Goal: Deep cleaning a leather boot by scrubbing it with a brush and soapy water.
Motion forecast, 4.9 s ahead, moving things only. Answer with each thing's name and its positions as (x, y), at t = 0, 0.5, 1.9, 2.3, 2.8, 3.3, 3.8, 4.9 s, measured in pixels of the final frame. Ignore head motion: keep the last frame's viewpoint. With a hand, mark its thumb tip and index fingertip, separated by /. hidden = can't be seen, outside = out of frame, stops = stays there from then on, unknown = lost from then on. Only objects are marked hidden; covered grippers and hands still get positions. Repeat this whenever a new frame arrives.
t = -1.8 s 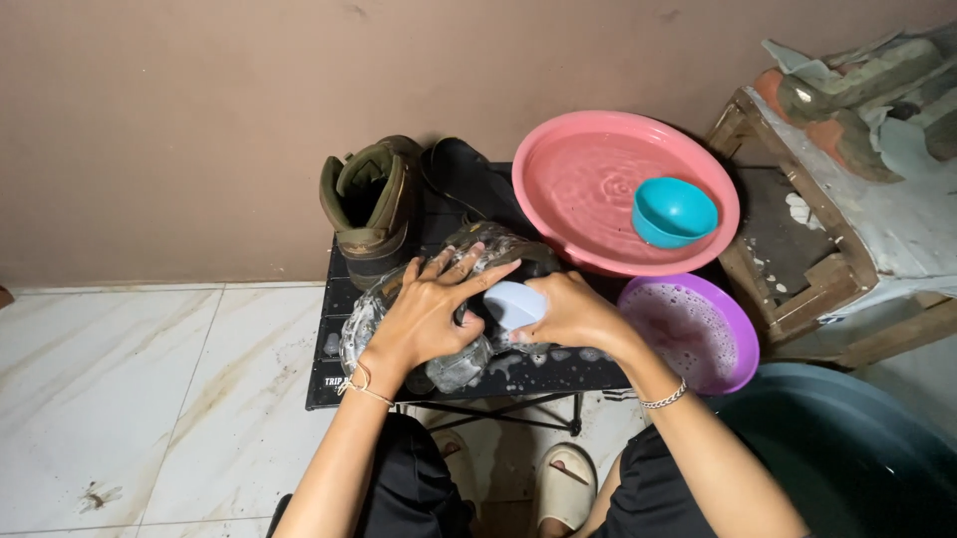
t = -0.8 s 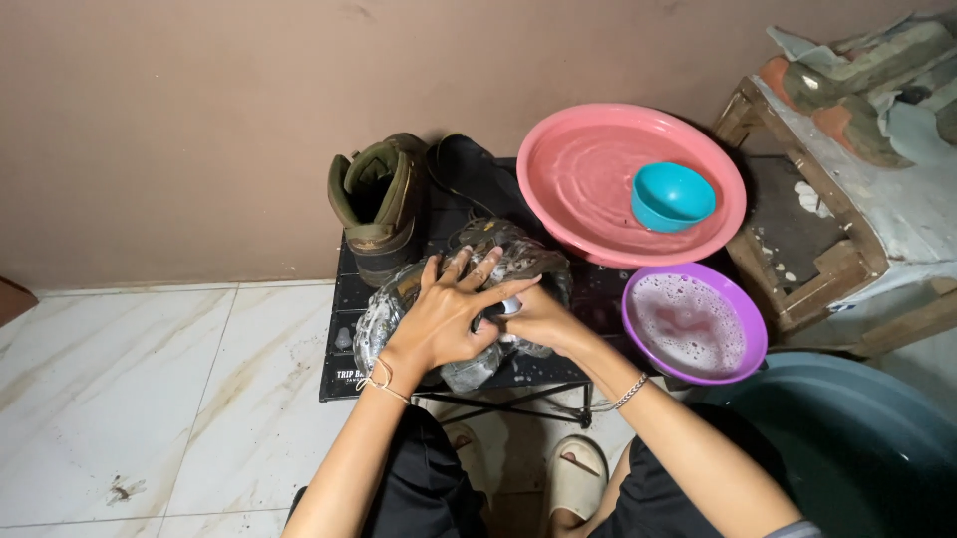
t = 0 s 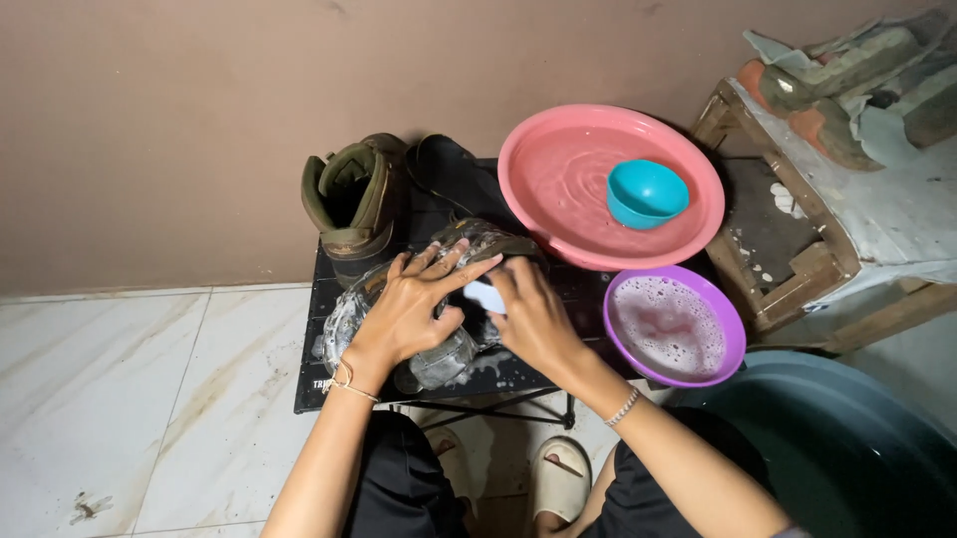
soapy olive leather boot: (426, 303) (423, 304) (434, 305) (435, 306) (424, 306) (446, 292) (467, 281) (446, 303)
pale blue scrub brush: (486, 296) (481, 292) (501, 315) (513, 320) (575, 295) (589, 255) (560, 255) (532, 280)
left hand: (450, 314)/(496, 260) (448, 313)/(492, 260) (463, 323)/(508, 286) (463, 322)/(511, 284) (495, 288)/(500, 282) (448, 233)/(433, 222) (394, 284)/(392, 289) (439, 348)/(355, 248)
right hand: (495, 315)/(490, 271) (505, 308)/(487, 274) (496, 339)/(502, 311) (514, 352)/(517, 322) (568, 315)/(579, 298) (596, 277)/(604, 253) (547, 280)/(579, 261) (515, 307)/(546, 272)

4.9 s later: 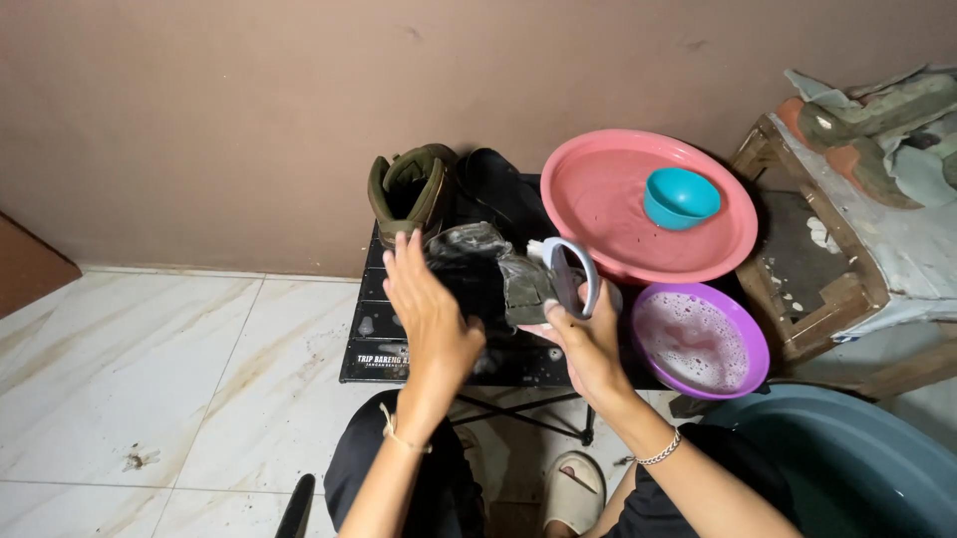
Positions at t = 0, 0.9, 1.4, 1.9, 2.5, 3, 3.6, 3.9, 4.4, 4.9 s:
soapy olive leather boot: (486, 291) (476, 300) (479, 309) (487, 303) (478, 300) (486, 301) (495, 311) (483, 295) (484, 294) (489, 289)
pale blue scrub brush: (565, 278) (568, 276) (567, 275) (608, 284) (685, 330) (566, 338) (547, 326) (538, 321) hidden hidden
left hand: (476, 333)/(414, 234) (449, 263)/(436, 259) (485, 302)/(482, 278) (511, 276)/(503, 262) (523, 262)/(503, 253) (530, 257)/(529, 243) (548, 414)/(578, 322) (503, 336)/(495, 285) (512, 328)/(504, 292) (512, 325)/(504, 287)
right hand: (548, 299)/(579, 274) (550, 290)/(564, 284) (555, 288)/(578, 280) (607, 276)/(621, 272) (681, 327)/(699, 320) (566, 329)/(583, 328) (546, 373)/(549, 325) (521, 351)/(540, 298) (515, 348)/(527, 333) (490, 325)/(483, 333)

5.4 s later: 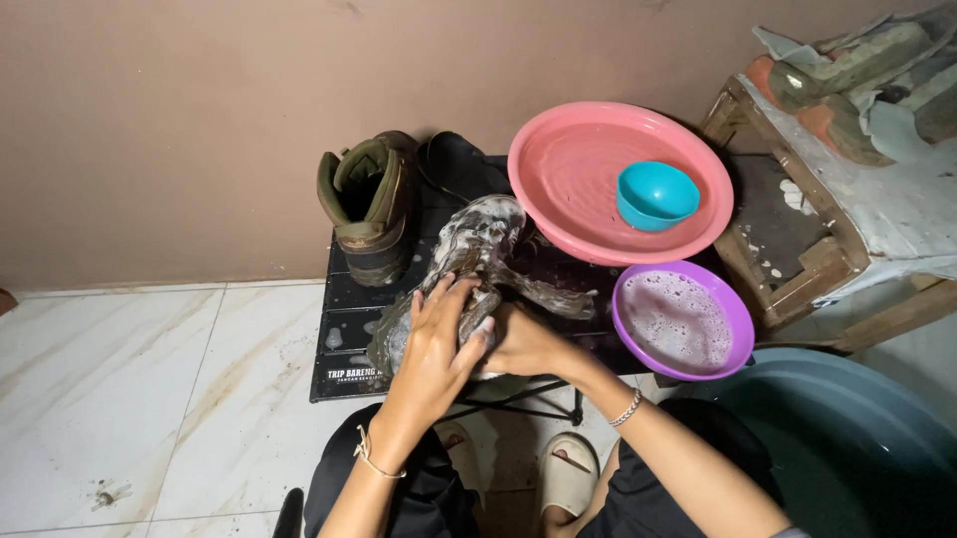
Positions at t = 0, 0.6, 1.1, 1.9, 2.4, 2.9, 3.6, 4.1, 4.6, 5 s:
pale blue scrub brush: hidden (521, 313) (500, 343) (488, 360) (499, 346) (500, 333) hidden hidden hidden hidden
left hand: (491, 325)/(478, 284) (494, 325)/(480, 285) (482, 313)/(467, 274) (464, 297)/(455, 264) (446, 287)/(447, 257) (450, 282)/(450, 251) (487, 304)/(480, 269) stops
right hand: (445, 353)/(461, 346) (510, 344)/(532, 322) (478, 372)/(508, 357) (470, 397)/(499, 375) (491, 372)/(512, 352) (491, 360)/(518, 344) (460, 300)/(476, 292) (467, 323)/(486, 311) (465, 328)/(475, 297) (485, 334)/(506, 323)

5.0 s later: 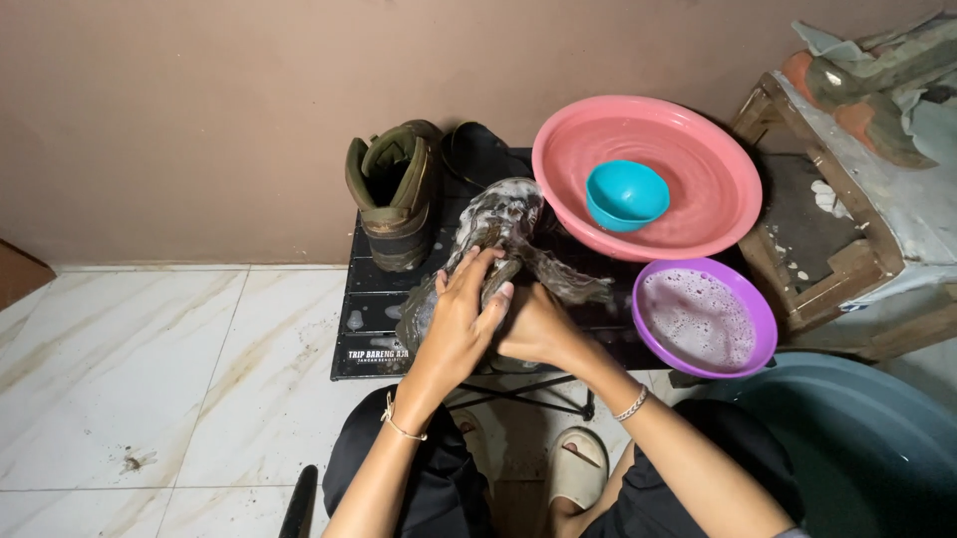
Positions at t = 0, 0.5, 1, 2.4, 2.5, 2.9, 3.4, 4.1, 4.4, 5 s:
pale blue scrub brush: hidden (520, 340) (548, 316) hidden hidden (522, 313) (515, 330) (528, 283) (525, 311) (623, 299)
left hand: (509, 287)/(503, 254) (499, 281)/(490, 251) (500, 278)/(495, 249) (508, 285)/(506, 251) (511, 287)/(508, 254) (503, 279)/(496, 248) (502, 277)/(497, 244) (515, 289)/(510, 256) (512, 286)/(506, 253) (474, 266)/(460, 231)
right hand: (505, 326)/(525, 318) (503, 334)/(511, 344) (531, 342)/(557, 324) (504, 309)/(522, 296) (495, 314)/(504, 311) (507, 289)/(518, 320) (495, 344)/(518, 344) (514, 311)/(531, 302) (509, 343)/(529, 335) (620, 318)/(625, 320)

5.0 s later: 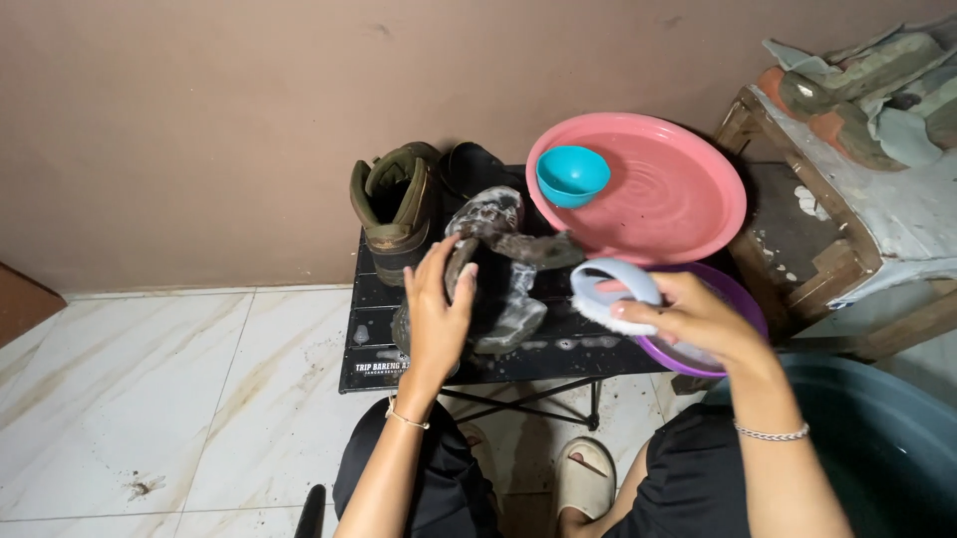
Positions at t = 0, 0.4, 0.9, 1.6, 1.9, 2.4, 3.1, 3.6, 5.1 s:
soapy olive leather boot: (476, 281) (476, 286) (492, 303) (493, 298) (494, 296) (508, 299) (525, 315) stops
pale blue scrub brush: (615, 296) (672, 307) (686, 302) (689, 298) (682, 294) (691, 277) (521, 219) (508, 236) (520, 267)
left hand: (473, 270)/(459, 238) (434, 270)/(425, 242) (478, 295)/(447, 253) (467, 237)/(470, 236) (466, 225)/(470, 228) (480, 223)/(486, 228) (482, 205)/(497, 223) (479, 206)/(493, 216) (478, 205)/(490, 207)
right hand: (612, 313)/(618, 316) (675, 331)/(681, 312) (672, 327)/(680, 315) (673, 310)/(696, 307) (679, 285)/(695, 292) (680, 252)/(701, 269) (506, 206)/(539, 224) (494, 231)/(525, 244) (505, 261)/(529, 295)

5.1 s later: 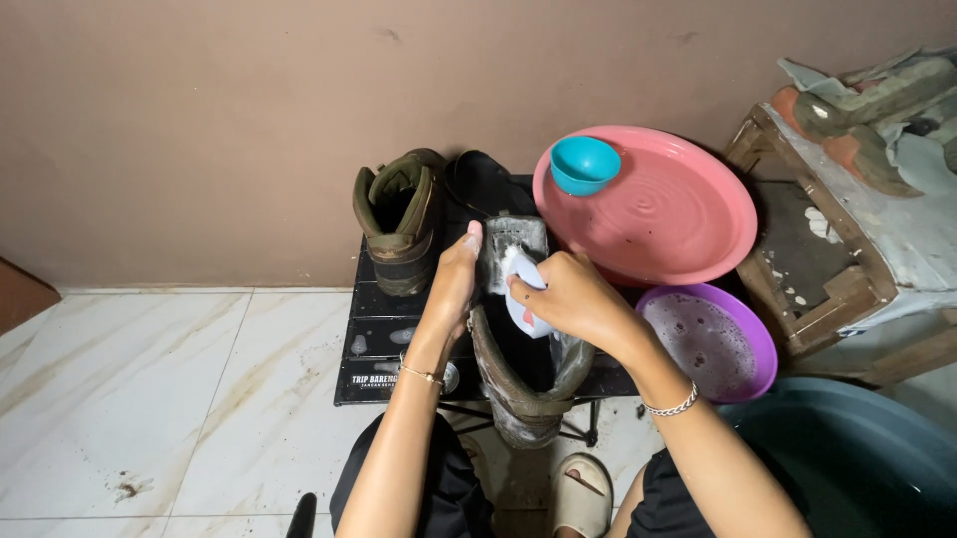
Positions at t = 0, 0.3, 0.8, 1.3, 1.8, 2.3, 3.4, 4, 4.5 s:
soapy olive leather boot: (525, 336) (524, 337) (524, 336) (526, 337) (529, 337) (529, 335) (502, 327) (497, 319) (497, 326)
pale blue scrub brush: (525, 290) (508, 306) (507, 291) (520, 246) (537, 244) (573, 243) (709, 321) (675, 300) (653, 276)
left hand: (483, 223)/(495, 224) (482, 218)/(496, 218) (476, 222)/(481, 230) (499, 213)/(503, 221) (499, 224)/(507, 221) (484, 248)/(489, 240) (435, 308)/(445, 315) (498, 303)/(483, 292) (575, 358)/(554, 320)
right hand: (509, 283)/(533, 319) (502, 339)/(525, 335) (491, 301)/(500, 323) (503, 231)/(501, 263) (524, 222)/(523, 266) (558, 225)/(563, 264) (679, 308)/(692, 319) (655, 290)/(663, 294) (641, 267)/(647, 266)

